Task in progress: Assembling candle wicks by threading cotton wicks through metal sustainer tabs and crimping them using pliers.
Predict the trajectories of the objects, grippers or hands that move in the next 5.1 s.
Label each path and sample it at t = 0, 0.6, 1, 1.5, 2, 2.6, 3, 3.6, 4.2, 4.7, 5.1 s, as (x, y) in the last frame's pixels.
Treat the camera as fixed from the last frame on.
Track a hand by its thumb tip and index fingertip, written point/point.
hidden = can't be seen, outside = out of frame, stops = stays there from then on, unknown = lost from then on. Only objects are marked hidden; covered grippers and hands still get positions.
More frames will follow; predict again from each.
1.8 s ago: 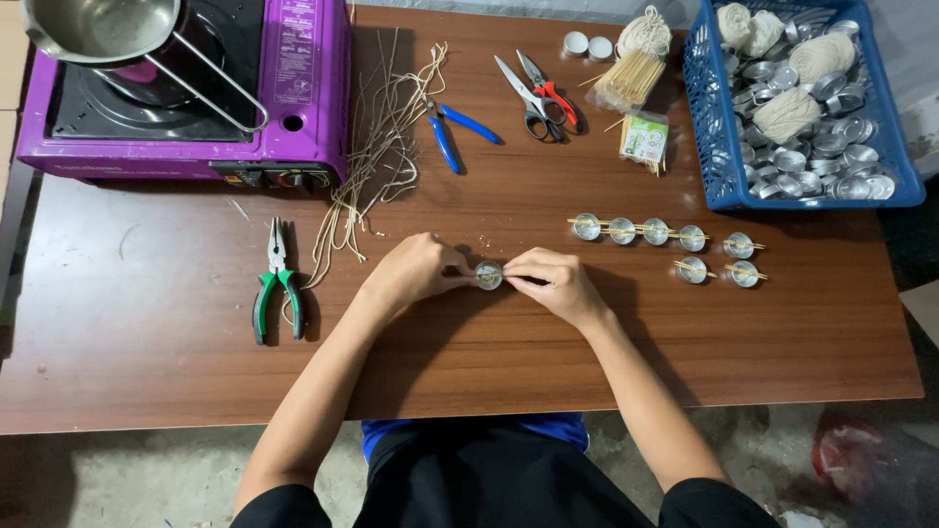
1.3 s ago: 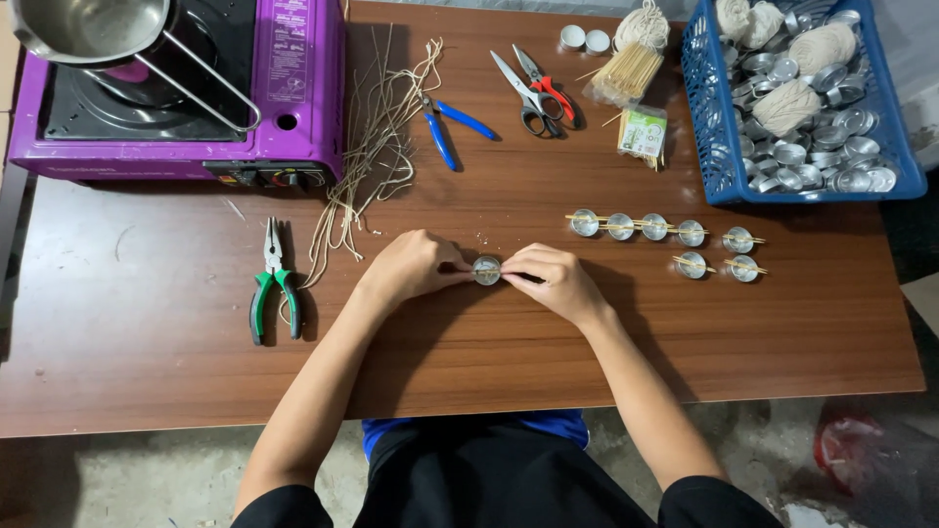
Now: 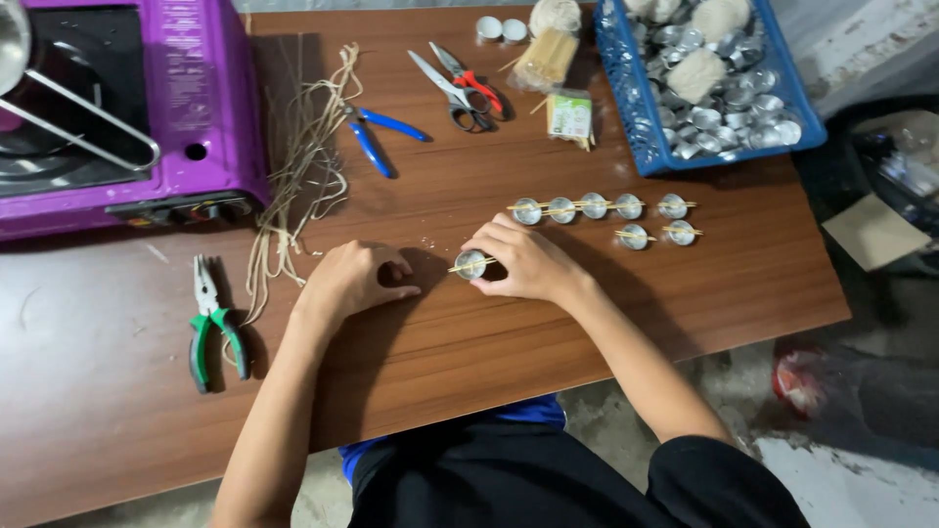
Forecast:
tealight cup with wick and toothpicks: (469, 264) (596, 240) stops
empty aluminium tealight cup: hidden hidden hidden hidden hidden hidden hidden (705, 115) (448, 255) (434, 268) (426, 270)
left hand: (410, 295)/(404, 273) (416, 296)/(405, 275) (417, 292)/(402, 276) (417, 292)/(402, 276) (416, 293)/(401, 276) (417, 292)/(401, 275) (424, 287)/(400, 278) (425, 285)/(396, 278) (404, 278)/(391, 267) (411, 282)/(399, 267) (322, 231)/(319, 218)
right hand: (474, 282)/(466, 251) (600, 256)/(598, 225) (605, 253)/(603, 225) (603, 255)/(604, 227) (606, 256)/(609, 226) (658, 197)/(662, 186) (716, 132)/(726, 132) (708, 108)/(722, 107) (445, 248)/(436, 237) (439, 285)/(428, 238) (442, 286)/(430, 238)

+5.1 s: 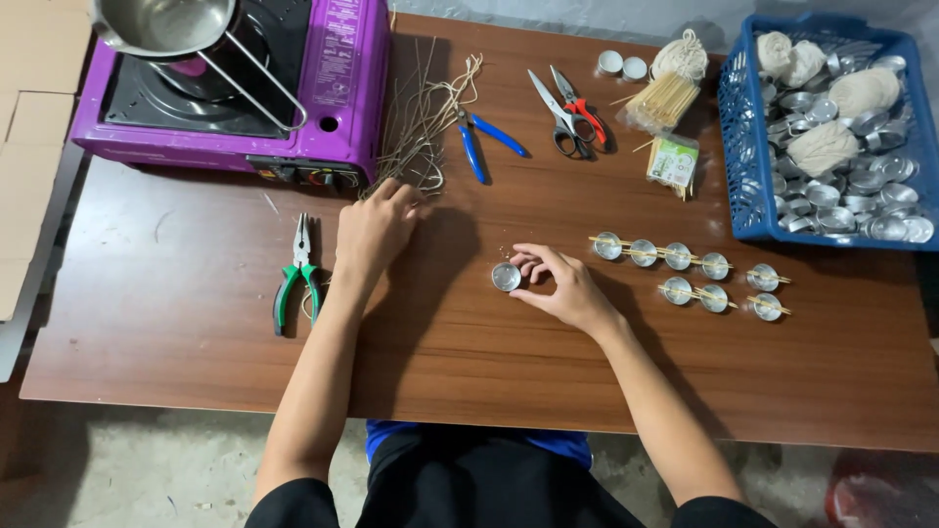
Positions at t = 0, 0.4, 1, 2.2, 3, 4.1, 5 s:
strand of cotton wick: hidden hidden (424, 185) (453, 208) (442, 205) stops
left hand: (416, 216)/(416, 204) (417, 210)/(410, 208) (410, 197)/(401, 191) (447, 212)/(458, 188) (429, 192)/(419, 173) (421, 190)/(416, 180) (420, 188)/(419, 177)
right hand: (514, 294)/(515, 246) (510, 297)/(512, 249) (512, 292)/(511, 249) (511, 292)/(510, 251) (480, 228)/(480, 194) (461, 174)/(461, 165) (463, 172)/(463, 171)

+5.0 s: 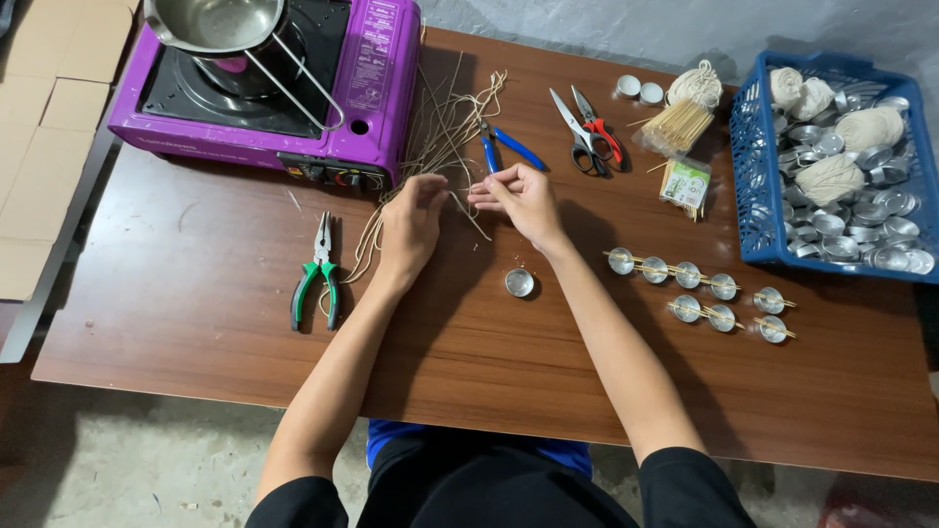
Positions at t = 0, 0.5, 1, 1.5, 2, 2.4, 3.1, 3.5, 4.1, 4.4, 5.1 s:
strand of cotton wick: (464, 208) (469, 208) (477, 205) (476, 201) (478, 209) (482, 210) (482, 197) stops
small tangle of thin metal wires: (458, 195) (459, 193) (458, 194) (458, 191) (459, 187) (468, 196) (467, 188) (464, 188) (466, 186) (463, 184) (475, 187)
left hand: (445, 192)/(445, 181) (452, 198)/(456, 186) (433, 190)/(437, 164) (436, 187)/(438, 181) (435, 186)/(436, 182) (455, 196)/(461, 185) (460, 198)/(452, 179) (464, 200)/(449, 177) (447, 194)/(432, 169) (459, 203)/(468, 201) (468, 212)/(465, 170)
right hand: (486, 179)/(486, 179) (481, 184)/(483, 184) (491, 178)/(493, 179) (488, 183)/(492, 182) (485, 188)/(492, 185) (489, 187)/(494, 180) (487, 192)/(502, 174) (479, 194)/(496, 176) (491, 181)/(499, 165) (479, 199)/(497, 163) (482, 190)/(489, 187)

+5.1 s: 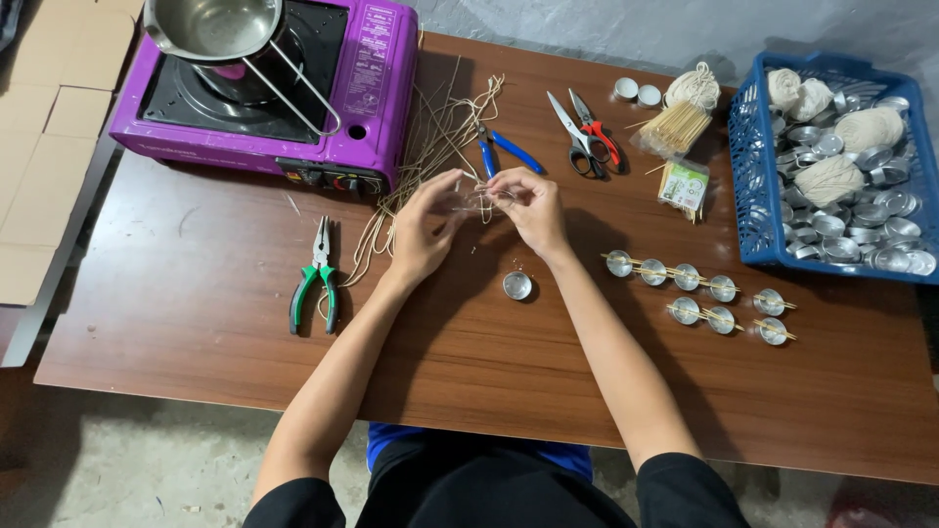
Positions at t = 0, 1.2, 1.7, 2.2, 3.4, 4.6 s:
small tangle of thin metal wires: (474, 191) (498, 174) (452, 179) (452, 179) hidden hidden
left hand: (467, 215)/(463, 174) (445, 194)/(464, 181) (457, 198)/(450, 186) (459, 196)/(450, 194) (452, 204)/(454, 191) (440, 196)/(430, 194)
right hand: (480, 193)/(487, 191) (507, 172)/(510, 176) (505, 188)/(492, 165) (480, 183)/(482, 177) (481, 182)/(488, 183) (490, 179)/(487, 158)

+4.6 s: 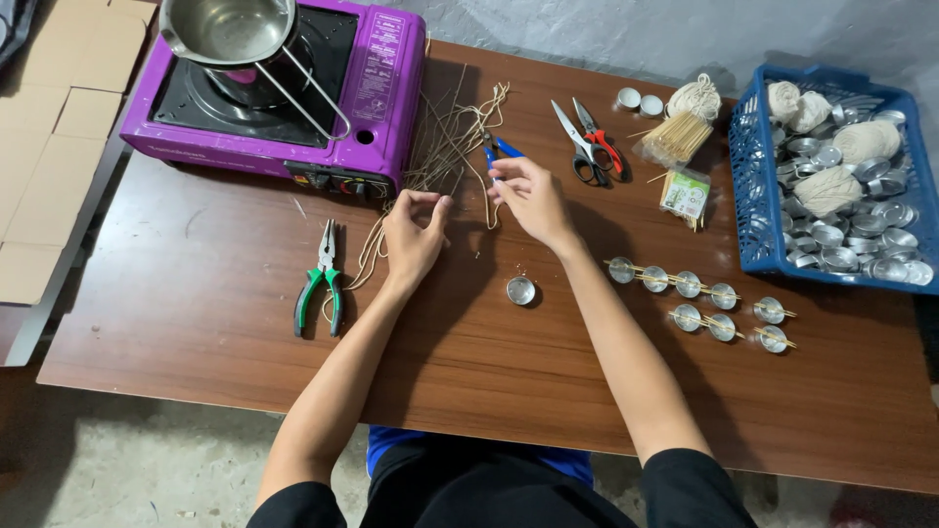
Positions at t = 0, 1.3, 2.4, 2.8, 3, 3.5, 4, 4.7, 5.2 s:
blue-handled wire cutters: (499, 151) (499, 151) (499, 151) (499, 154) (505, 152) (492, 215) (481, 208) stops
left hand: (446, 200)/(436, 198) (444, 199)/(442, 201) (427, 187)/(437, 185) (434, 192)/(426, 178) (433, 190)/(429, 182) (432, 190)/(429, 187) (434, 192)/(432, 189) (432, 190)/(430, 173) (427, 186)/(430, 169)
right hand: (496, 184)/(493, 164) (513, 189)/(500, 180) (530, 174)/(532, 161) (486, 189)/(518, 152) (495, 179)/(522, 155) (495, 207)/(475, 221) (479, 200)/(472, 217) stops

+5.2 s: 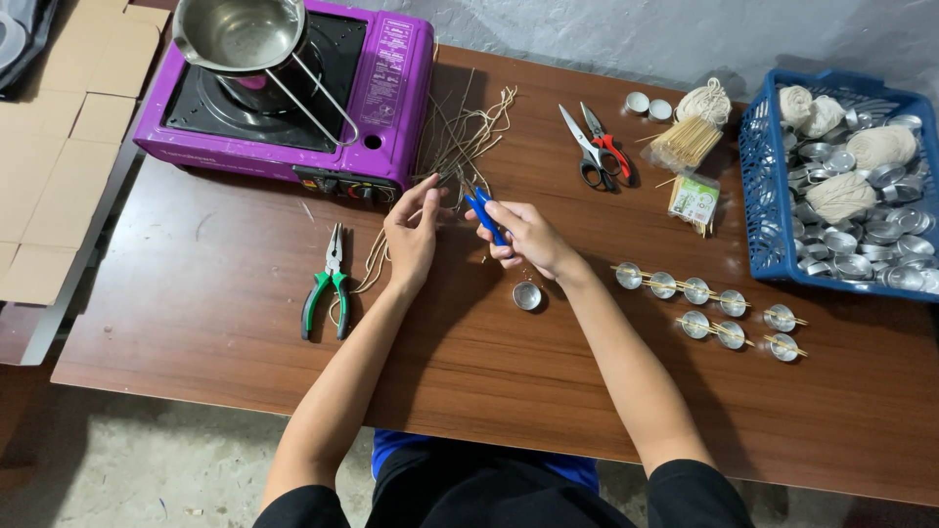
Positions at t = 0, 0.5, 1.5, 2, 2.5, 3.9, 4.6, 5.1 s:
blue-handled wire cutters: (483, 210) (486, 204) (538, 186) (534, 190) (546, 191) stops
pair of wooden toothpicks: hidden hidden hidden hidden hidden hidden (710, 226) (686, 236)
left hand: (434, 191)/(437, 174) (425, 189)/(428, 177) (434, 193)/(433, 185) (448, 195)/(450, 189) (470, 208)/(474, 207) (472, 217)/(474, 210) (483, 224)/(485, 216) (499, 227)/(496, 214)
right hand: (486, 202)/(481, 226) (483, 192)/(483, 227) (526, 205)/(550, 182) (519, 209)/(554, 180) (496, 218)/(496, 198) (695, 225)/(704, 233) (712, 235)/(713, 238) (698, 258)/(698, 260)

